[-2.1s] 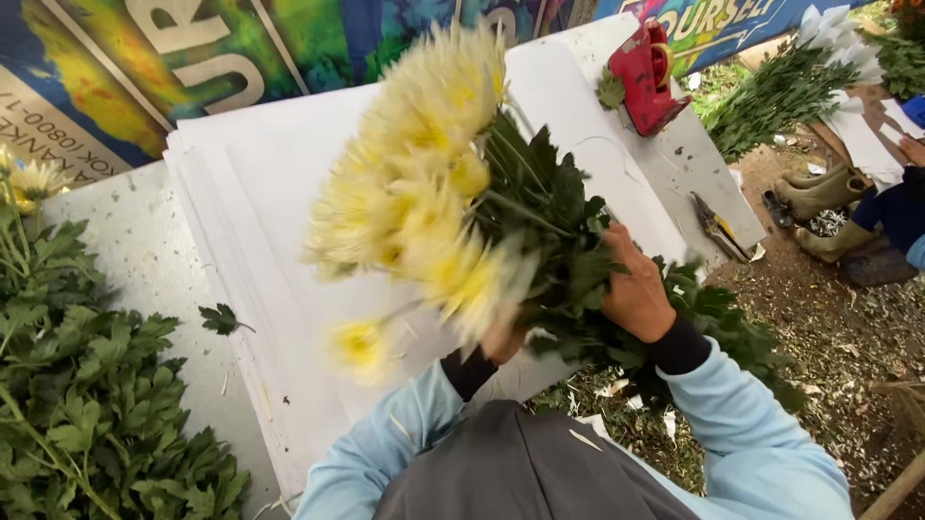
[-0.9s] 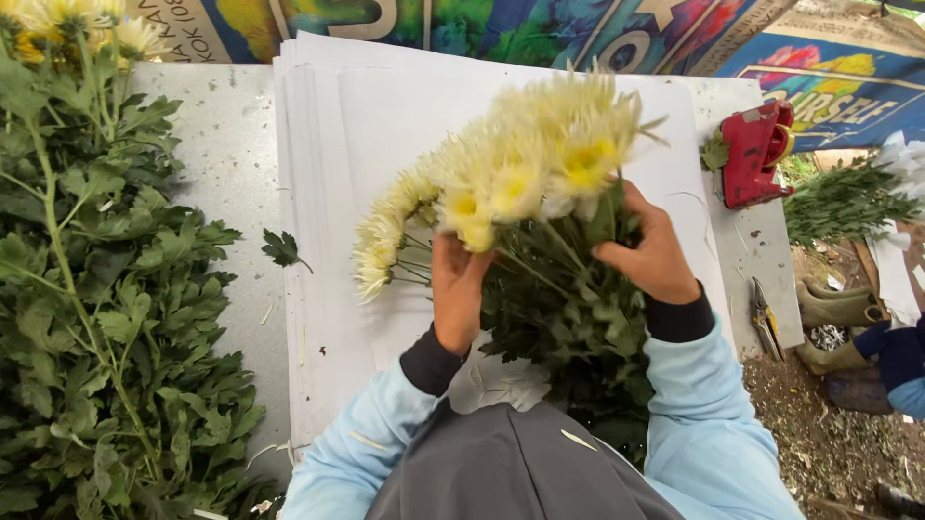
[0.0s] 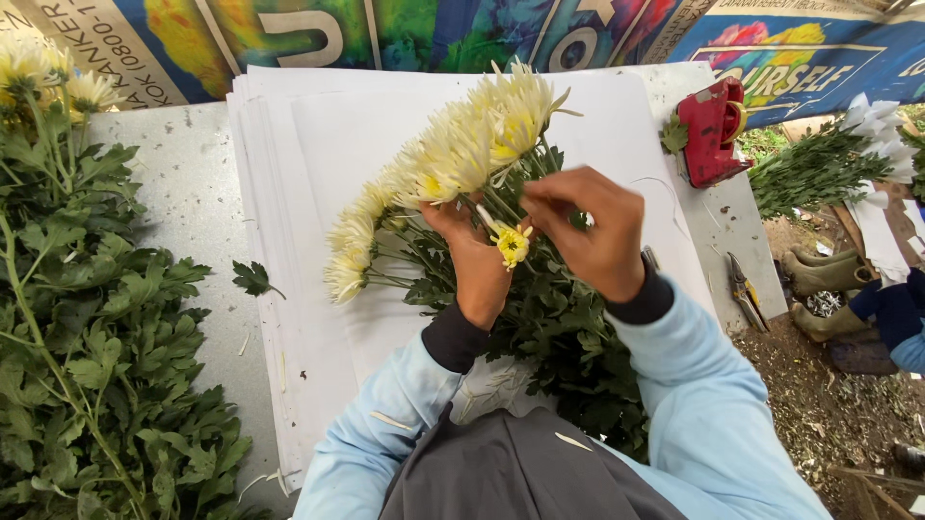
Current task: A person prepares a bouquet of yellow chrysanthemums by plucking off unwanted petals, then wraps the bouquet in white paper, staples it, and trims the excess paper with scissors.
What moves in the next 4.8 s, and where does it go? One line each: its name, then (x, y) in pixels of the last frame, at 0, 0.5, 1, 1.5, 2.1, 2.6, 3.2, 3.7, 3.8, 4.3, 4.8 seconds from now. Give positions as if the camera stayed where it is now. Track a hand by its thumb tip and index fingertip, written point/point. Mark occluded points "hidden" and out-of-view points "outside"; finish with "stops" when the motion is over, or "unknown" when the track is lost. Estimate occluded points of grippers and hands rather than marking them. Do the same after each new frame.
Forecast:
bouquet of yellow chrysanthemums: (509, 246) (503, 246) (502, 246) (487, 241) (495, 261) (496, 255) (500, 257) (494, 258) (501, 256) (490, 258) (491, 260)
left hand: (543, 214)/(423, 183) (543, 229)/(417, 207) (537, 231)/(462, 215) (526, 224)/(502, 200) (462, 221)/(454, 209) (458, 220)/(474, 220) (472, 219)/(486, 226) (468, 214)/(481, 223) (473, 223)/(482, 228) (490, 228)/(488, 222) (504, 232)/(506, 233)
right hand: (526, 206)/(522, 198) (471, 187)/(463, 183) (471, 185)/(469, 181) (537, 316)/(542, 264) (486, 210)/(476, 202) (484, 171)/(470, 158) (468, 182)/(473, 172) (506, 256)/(506, 255) (522, 281)/(524, 284) (482, 257)/(484, 254) (440, 228)/(447, 218)

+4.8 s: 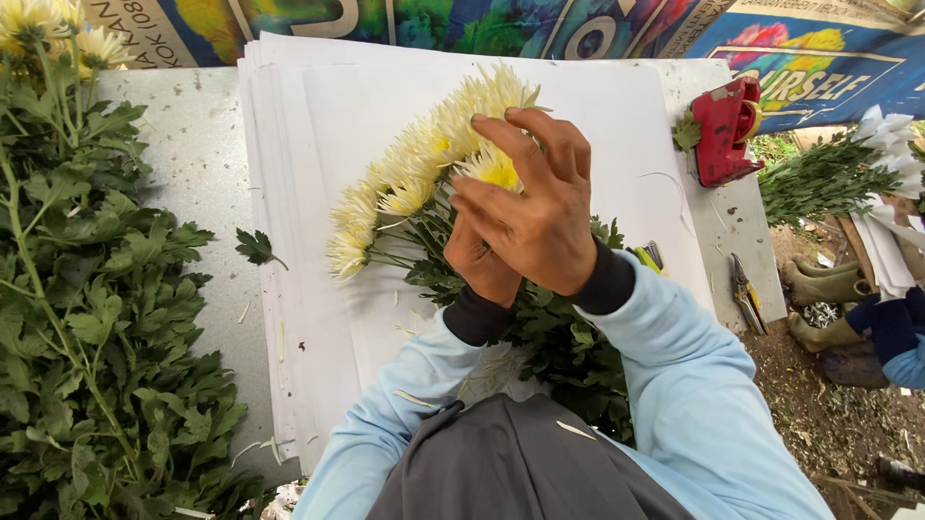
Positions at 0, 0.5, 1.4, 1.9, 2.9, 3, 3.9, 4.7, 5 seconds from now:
bouquet of yellow chrysanthemums: (499, 234) (502, 230) (495, 229) (487, 236) (486, 227) (493, 233) (544, 224) (493, 242) (476, 272)
left hand: (513, 209)/(515, 209) (492, 210)/(493, 210) (425, 238)/(429, 210) (427, 241)/(438, 217) (468, 263)/(452, 231) (436, 255)/(418, 226) (441, 196)/(467, 166) (489, 269)/(480, 245) (460, 294)/(445, 285)
right hand: (449, 197)/(458, 186) (502, 276)/(518, 275) (479, 229)/(473, 213) (431, 228)/(427, 204) (503, 234)/(544, 163) (541, 217)/(562, 146) (642, 194)/(683, 126) (488, 293)/(485, 296) (463, 248)/(472, 224)

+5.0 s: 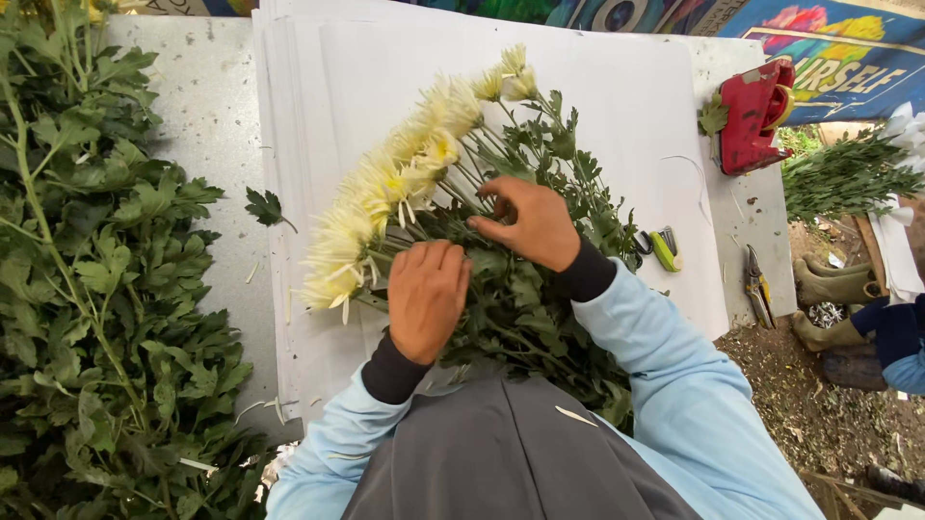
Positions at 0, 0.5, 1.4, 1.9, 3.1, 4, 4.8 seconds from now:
bouquet of yellow chrysanthemums: (488, 248) (466, 252) (481, 247) (495, 248) (500, 238) (467, 264) (471, 261)
left hand: (470, 270)/(456, 260) (433, 290)/(441, 269) (456, 250)/(450, 254) (490, 220)/(465, 221) (558, 312)/(519, 297) (451, 271)/(433, 282) (455, 246)/(374, 218)
right hand: (476, 223)/(486, 199) (503, 238)/(497, 243) (530, 261)/(530, 213) (531, 262)/(532, 215) (560, 251)/(572, 196) (485, 266)/(469, 238) (483, 259)/(483, 196)

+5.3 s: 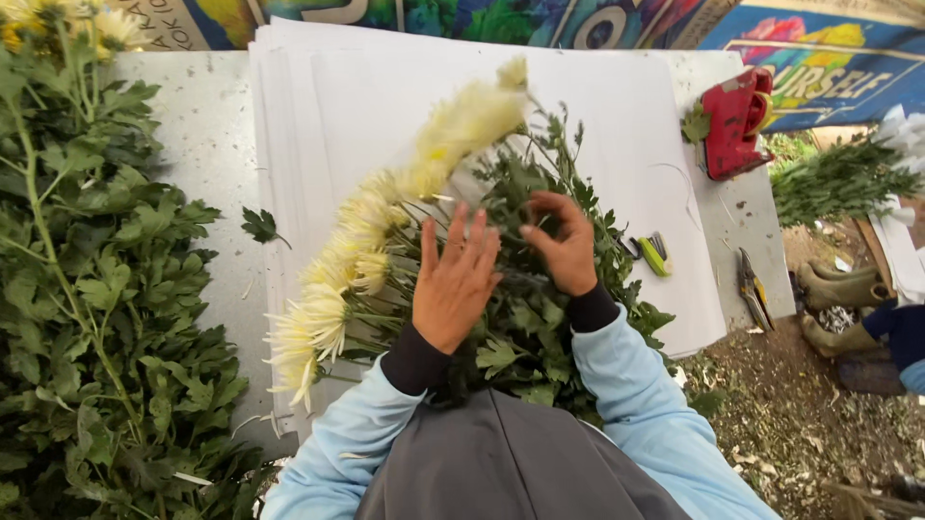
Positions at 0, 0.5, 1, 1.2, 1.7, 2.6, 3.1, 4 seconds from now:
bouquet of yellow chrysanthemums: (491, 267) (505, 261) (514, 256) (518, 261) (507, 264) (482, 260) (485, 258) (500, 261)
left hand: (506, 278)/(491, 239) (501, 220)/(483, 186) (493, 225)/(490, 202) (498, 217)/(502, 197) (501, 205)/(510, 197) (477, 164)/(469, 157) (533, 275)/(533, 274) (460, 190)/(462, 176)
right hand: (521, 237)/(533, 207) (533, 238)/(543, 214) (553, 214)/(562, 186) (537, 198)/(548, 165) (512, 228)/(506, 216) (524, 220)/(515, 219) (528, 215)/(522, 214) (512, 189)/(512, 151)

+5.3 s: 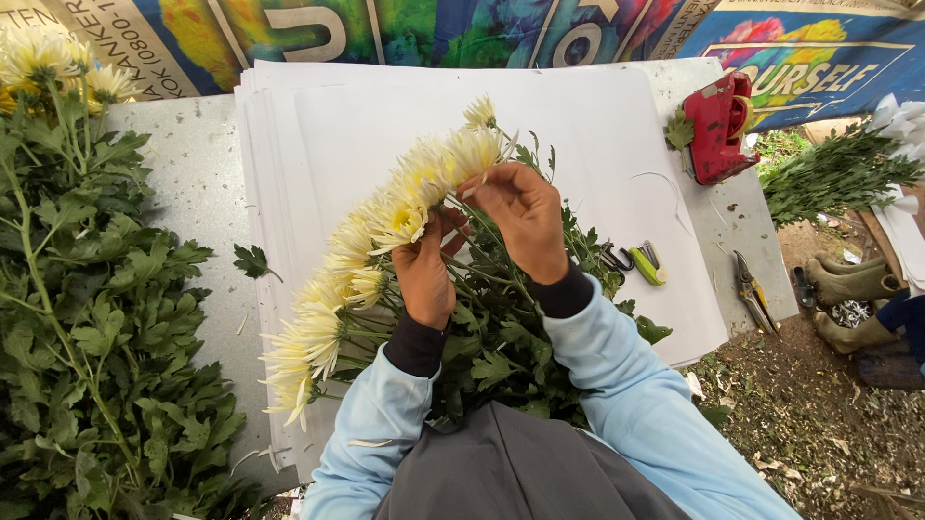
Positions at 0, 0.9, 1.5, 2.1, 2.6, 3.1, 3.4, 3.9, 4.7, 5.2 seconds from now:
bouquet of yellow chrysanthemums: (474, 274) (469, 272) (453, 280) (459, 288) (458, 285) (461, 283) (458, 278) (461, 285) (448, 274) (440, 277)
left hand: (432, 223)/(433, 202) (436, 221)/(436, 200) (524, 280)/(493, 232) (446, 206)/(431, 198) (444, 198)/(436, 193) (466, 229)/(471, 231) (496, 290)/(496, 292) (452, 290)/(448, 292) (473, 295)/(471, 279) (462, 300)/(465, 287)
right hand: (481, 203)/(475, 201) (468, 278)/(463, 282) (464, 229)/(456, 222) (475, 258)/(460, 205) (484, 269)/(455, 200) (475, 272)/(451, 215) (484, 246)/(466, 197) (473, 219)/(461, 185) (435, 330)/(436, 331) (401, 288)/(398, 290)

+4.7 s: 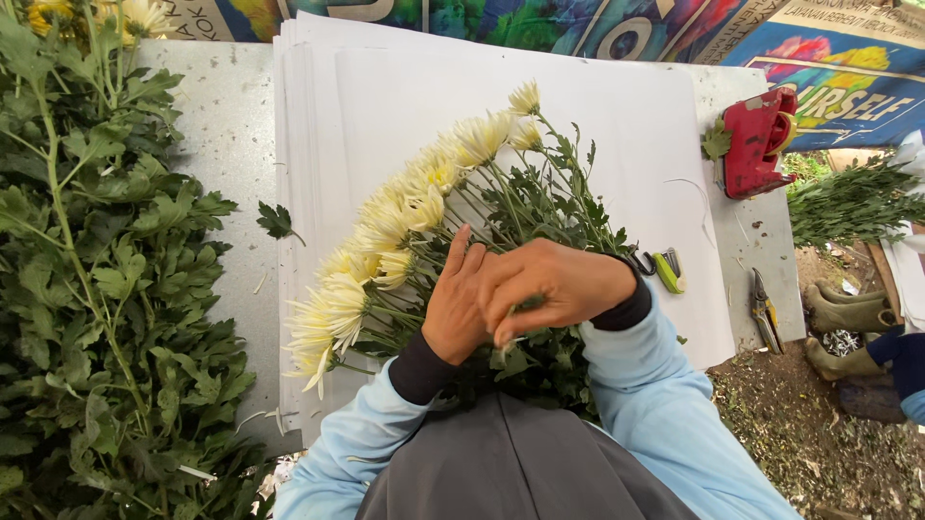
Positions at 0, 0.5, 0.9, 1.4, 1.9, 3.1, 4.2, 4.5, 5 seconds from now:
bouquet of yellow chrysanthemums: (484, 260) (479, 263) (483, 262) (479, 276) (479, 275) (474, 293) (471, 291) (470, 286) (477, 283)
left hand: (507, 284)/(507, 268) (492, 287)/(497, 275) (487, 295)/(487, 304) (475, 316)/(447, 316) (500, 328)/(469, 301) (440, 266)/(437, 257) (444, 282)/(429, 258) (446, 266)/(424, 239) (452, 253)/(433, 248)
right hand: (482, 318)/(483, 319) (449, 270)/(446, 272) (477, 293)/(462, 286) (427, 274)/(417, 219) (453, 295)/(429, 290) (456, 279)/(447, 258) (465, 272)/(459, 264) (464, 256)/(455, 249) (488, 241)/(483, 240)

